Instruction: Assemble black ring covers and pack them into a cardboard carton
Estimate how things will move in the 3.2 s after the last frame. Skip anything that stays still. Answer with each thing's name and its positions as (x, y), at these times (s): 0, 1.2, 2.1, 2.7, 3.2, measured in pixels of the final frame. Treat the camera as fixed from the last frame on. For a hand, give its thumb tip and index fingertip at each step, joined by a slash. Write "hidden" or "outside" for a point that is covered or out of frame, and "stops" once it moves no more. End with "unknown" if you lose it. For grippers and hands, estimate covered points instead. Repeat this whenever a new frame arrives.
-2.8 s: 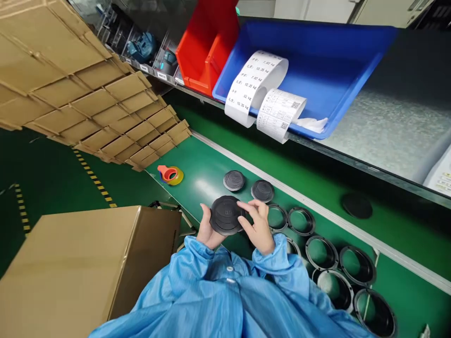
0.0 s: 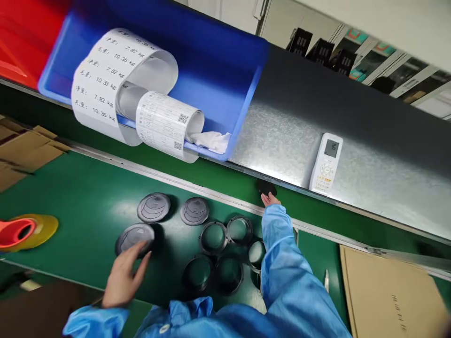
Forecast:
black round vent cover: (135, 240) (120, 264) stops
black round vent cover: (266, 188) (152, 319) (175, 315) (159, 269) (151, 260)
left hand: (150, 257)/(147, 244) (117, 318)/(159, 303) (159, 311)/(186, 307) (116, 329)/(125, 326) (157, 297)/(159, 275)
right hand: (266, 187)/(265, 192) (164, 327)/(152, 320) outside/(178, 294) (136, 289)/(155, 251) (154, 259)/(165, 233)

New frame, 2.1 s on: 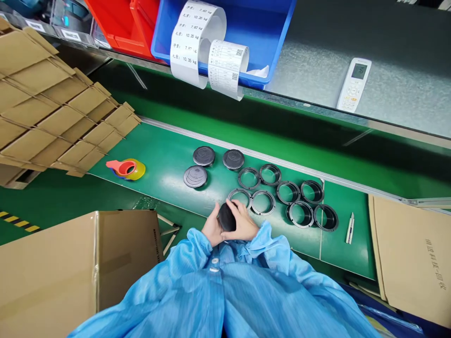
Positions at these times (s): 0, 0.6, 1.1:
black round vent cover: (226, 217) (208, 186) (209, 181)
left hand: (219, 204)/(234, 208) (194, 215)/(198, 215) (213, 206)/(212, 196)
right hand: (224, 235)/(229, 199) (202, 193)/(210, 175) (210, 178)/(214, 165)

